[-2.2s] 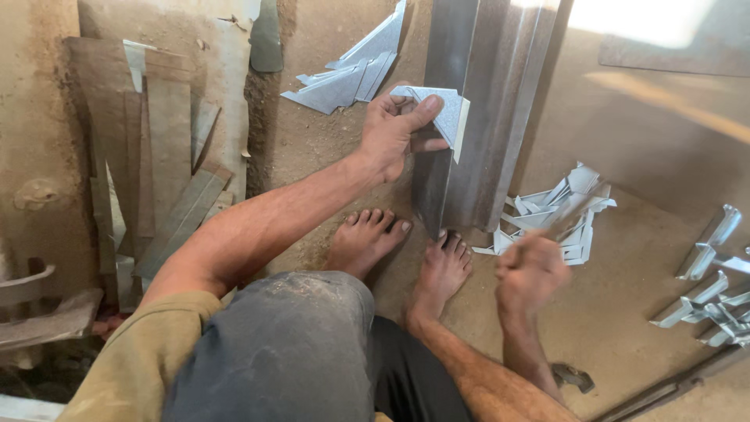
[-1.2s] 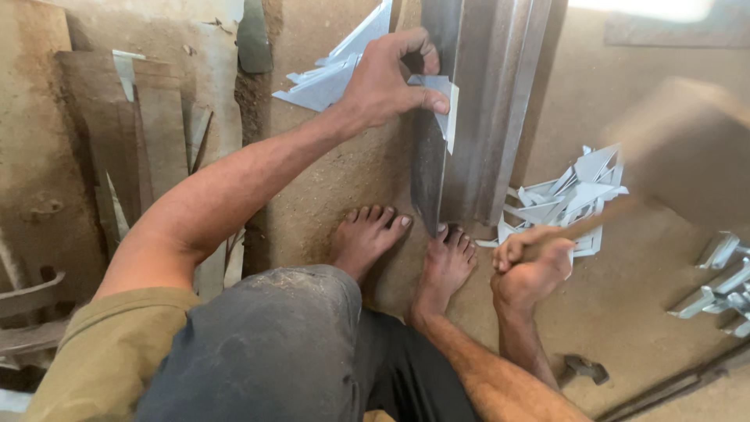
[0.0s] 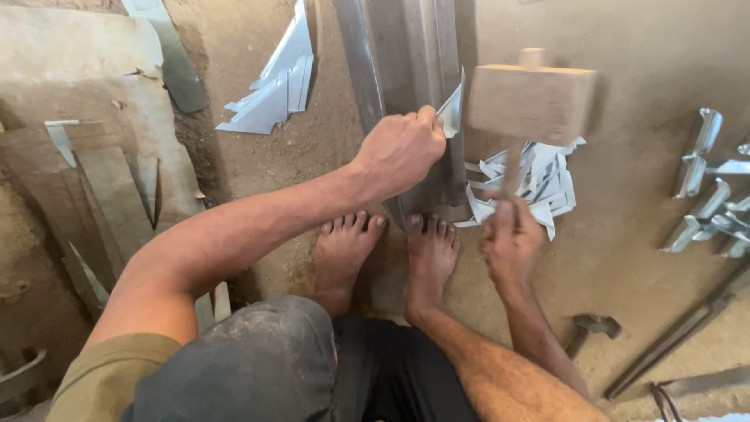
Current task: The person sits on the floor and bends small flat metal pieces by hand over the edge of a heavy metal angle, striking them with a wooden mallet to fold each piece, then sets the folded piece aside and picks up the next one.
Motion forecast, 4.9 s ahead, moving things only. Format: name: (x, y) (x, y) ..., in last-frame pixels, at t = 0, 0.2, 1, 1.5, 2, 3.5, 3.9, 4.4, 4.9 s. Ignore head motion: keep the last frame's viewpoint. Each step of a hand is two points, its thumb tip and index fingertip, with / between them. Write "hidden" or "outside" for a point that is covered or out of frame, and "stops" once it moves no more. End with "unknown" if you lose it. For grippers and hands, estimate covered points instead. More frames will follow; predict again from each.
wooden mallet: (527, 117) (545, 132) (615, 149) (457, 150) (522, 128) (610, 167) (636, 211) (519, 95) (518, 123)
triangular sheet metal piece: (450, 111) (453, 110) (497, 136) hidden hidden hidden hidden hidden hidden
triangular sheet metal piece: hidden hidden hidden (284, 97) (380, 134) (383, 131) stops
left hand: (421, 144)/(426, 129) (424, 144)/(427, 129) (459, 173)/(487, 154) (270, 121)/(267, 93) (378, 135)/(387, 108) (374, 130)/(376, 115) (376, 130)/(372, 116) (377, 130)/(368, 119) (381, 131)/(367, 131)
right hand: (505, 207)/(490, 200) (512, 211)/(503, 200) (547, 230)/(536, 216) (458, 219)/(452, 213) (492, 220)/(484, 216) (543, 243)/(523, 240) (541, 233)/(508, 228) (493, 190)/(471, 217) (466, 202)/(451, 226)

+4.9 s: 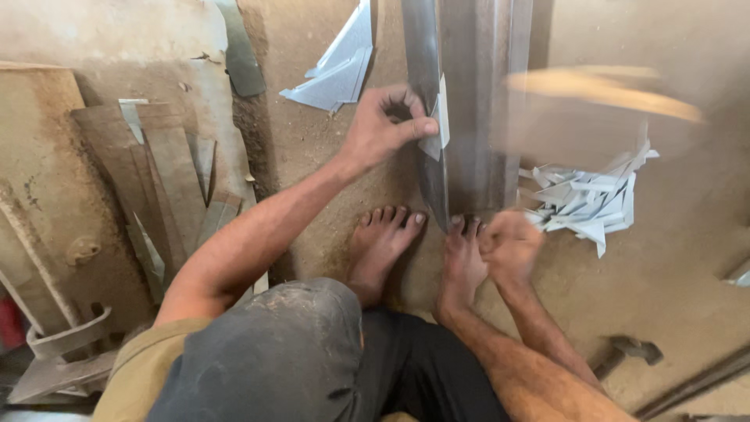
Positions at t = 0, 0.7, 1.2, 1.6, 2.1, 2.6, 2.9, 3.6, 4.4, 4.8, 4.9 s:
wooden mallet: (586, 129) (703, 115) (658, 121) (618, 132) (552, 150) (554, 147) (628, 167) (522, 152) (567, 90) (558, 96) outside
triangular sheet metal piece: (436, 123) (505, 81) (499, 83) (501, 83) (492, 238) (424, 89) (428, 98) (433, 98) stops
left hand: (435, 127)/(419, 125) (497, 59)/(496, 49) (498, 62)/(485, 54) (498, 66)/(485, 56) (460, 253)/(474, 232) (413, 87)/(406, 88) (413, 91)/(421, 86) (416, 89)/(418, 88) (422, 86)/(424, 86) stops
right hand: (514, 205)/(495, 228) (588, 220)/(599, 192) (569, 220)/(581, 193) (549, 222)/(568, 202) (492, 247)/(494, 236) (538, 212)/(562, 202) (557, 243)/(556, 233) (526, 231)/(532, 238) (547, 204)/(540, 217) (538, 213)/(530, 221) (622, 252)/(579, 231)

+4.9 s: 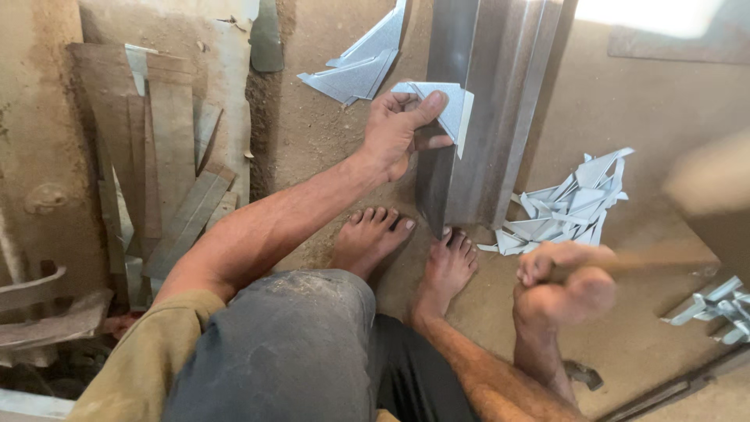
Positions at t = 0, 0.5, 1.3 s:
wooden mallet: (715, 217) (604, 162) (599, 133)
left hand: (438, 98)/(442, 102) (437, 93)/(428, 75) (458, 118)/(437, 77)
right hand: (594, 275)/(557, 253) (541, 243)/(516, 255) (532, 220)/(502, 235)

